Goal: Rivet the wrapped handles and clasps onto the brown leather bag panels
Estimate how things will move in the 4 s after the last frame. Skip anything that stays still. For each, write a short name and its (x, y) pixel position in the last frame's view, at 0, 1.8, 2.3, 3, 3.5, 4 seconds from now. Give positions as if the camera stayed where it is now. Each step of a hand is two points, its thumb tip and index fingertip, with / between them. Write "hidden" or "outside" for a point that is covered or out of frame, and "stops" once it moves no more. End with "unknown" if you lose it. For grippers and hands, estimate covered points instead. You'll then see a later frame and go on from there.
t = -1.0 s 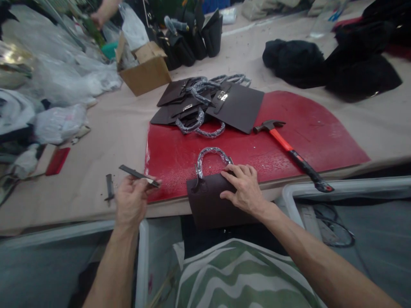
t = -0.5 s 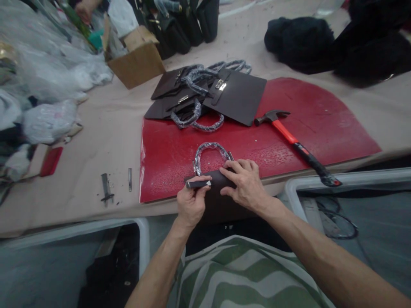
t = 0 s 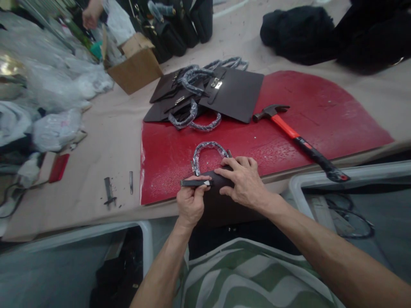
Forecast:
claw hammer with red and black handle: (297, 138) (299, 138) (342, 127) (297, 183) (287, 147) (287, 147)
brown leather bag panel with wrapped handle: (217, 195) (229, 201) (229, 201) (229, 201) (229, 201) (225, 199)
flat dark metal punch: (195, 182) (210, 182) (212, 177) (212, 175) (210, 179) (206, 184)
left hand: (204, 183)/(204, 179) (213, 184)/(217, 180) (213, 183)/(217, 179) (213, 183)/(216, 179) (213, 183)/(216, 179) (211, 184)/(213, 181)
right hand: (221, 188)/(216, 171) (301, 146)/(308, 145) (304, 161)/(314, 173) (293, 195)/(309, 204) (249, 172)/(246, 156) (226, 187)/(221, 167)

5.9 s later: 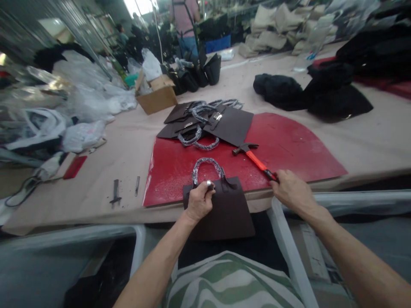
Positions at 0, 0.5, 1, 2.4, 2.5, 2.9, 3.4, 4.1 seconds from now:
claw hammer with red and black handle: (265, 169) (280, 151) (331, 161) hidden hidden hidden hidden hidden
flat dark metal punch: (210, 186) (212, 182) (211, 183) (136, 174) (128, 174) (127, 178) (127, 179) (127, 181)
thin round steel punch: (137, 186) (137, 186) (137, 186) (137, 186) (137, 186) (137, 186) (132, 179) (200, 182)
left hand: (212, 189)/(214, 186) (211, 189)/(214, 186) (212, 189)/(214, 187) (142, 175)/(143, 175) (131, 177)/(132, 179) (130, 178)/(129, 180) (137, 177)/(135, 180) (202, 181)/(202, 182)
right hand: (271, 181)/(273, 179) (266, 169)/(273, 180) (276, 194)/(288, 206) (216, 195)/(215, 179) (216, 194)/(216, 178) (215, 193)/(215, 178) (213, 197)/(214, 178) (214, 197)/(215, 178)

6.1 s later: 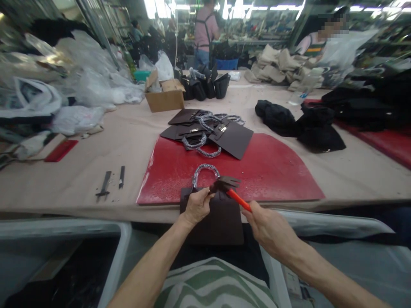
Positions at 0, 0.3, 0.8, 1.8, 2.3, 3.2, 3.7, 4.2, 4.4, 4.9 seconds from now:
claw hammer with red and black handle: (249, 208) (260, 190) (262, 184) stops
brown leather bag panel with wrapped handle: (213, 216) (213, 216) (212, 217) (189, 202) (116, 221) hidden hidden hidden hidden hidden
brown leather bag panel with wrapped handle and clasp: (233, 138) (233, 138) (233, 138) (233, 138) (233, 138) (233, 138) (241, 134) (211, 188) (208, 204) (220, 208)
thin round steel punch: (211, 191) (211, 193) (204, 184) (140, 174) stops
left hand: (210, 193)/(214, 193) (210, 193)/(214, 193) (204, 184)/(207, 187) (167, 209)/(154, 200) (74, 254)/(90, 246) (207, 138)/(209, 136) (218, 135)/(224, 129) (181, 168)/(190, 160) (175, 192)/(186, 184) (191, 183)/(204, 183)
right hand: (247, 209)/(254, 215) (258, 190)/(261, 200) (213, 198)/(213, 184) unknown

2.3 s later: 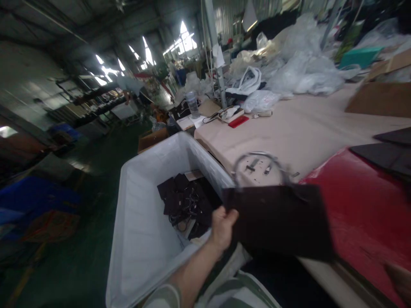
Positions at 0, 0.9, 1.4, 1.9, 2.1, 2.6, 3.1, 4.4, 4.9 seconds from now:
brown leather bag panel with wrapped handle and clasp: (398, 139) (398, 139) hidden outside outside outside outside outside outside
left hand: (238, 210)/(239, 210) outside outside (403, 240)/outside (340, 249)/(375, 262) (397, 274)/outside (354, 285)/(350, 282) (351, 297)/(351, 297) (352, 297)/(354, 299)

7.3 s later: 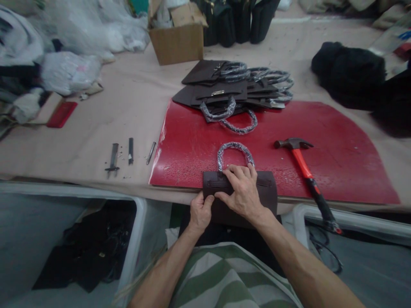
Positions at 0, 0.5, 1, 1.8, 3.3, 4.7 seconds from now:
brown leather bag panel with wrapped handle and clasp: (240, 198) (239, 201) (241, 207) (238, 205) stops
left hand: (211, 195)/(214, 195) (212, 195)/(213, 193) (221, 192)/(218, 182) (211, 181)/(200, 168) (201, 187)/(206, 179) (138, 153)/(131, 152)

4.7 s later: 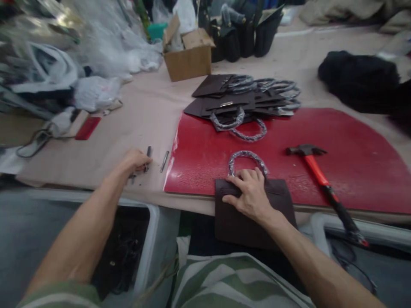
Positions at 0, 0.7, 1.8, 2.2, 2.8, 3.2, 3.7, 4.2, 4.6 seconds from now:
flat dark metal punch: (148, 157) (187, 165) (157, 160) stops
T-shaped metal punch with white band: (132, 175) (132, 175) hidden (196, 175) (203, 189) (209, 195) (215, 195) (216, 197) (213, 199)
left hand: (154, 161)/(148, 160) (193, 166)/(186, 163) unknown
right hand: (224, 196)/(228, 179) (226, 195)/(228, 179) (229, 201)/(227, 179) (228, 200)/(227, 179) (228, 195)/(227, 179) stops

